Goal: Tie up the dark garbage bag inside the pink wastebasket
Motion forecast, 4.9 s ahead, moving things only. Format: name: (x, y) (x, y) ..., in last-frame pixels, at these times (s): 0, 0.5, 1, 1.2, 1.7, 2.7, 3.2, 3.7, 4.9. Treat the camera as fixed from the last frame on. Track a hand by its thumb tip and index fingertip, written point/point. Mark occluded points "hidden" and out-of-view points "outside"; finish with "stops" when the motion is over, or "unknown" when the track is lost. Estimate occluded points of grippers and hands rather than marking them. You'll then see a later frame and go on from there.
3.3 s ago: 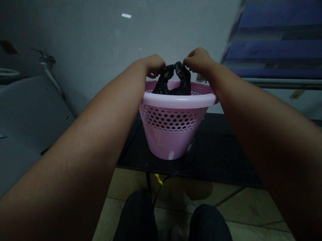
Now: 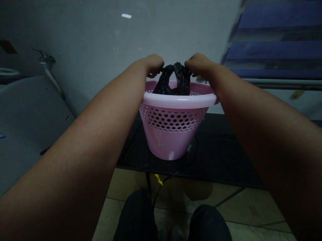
left hand: (160, 70)/(162, 73) (159, 70)/(161, 73) (161, 67)/(162, 71) (161, 69)/(162, 71) (161, 72)/(163, 74) (162, 72)/(164, 74) (161, 72)/(164, 74) (170, 67)/(167, 70) (173, 68)/(167, 71)

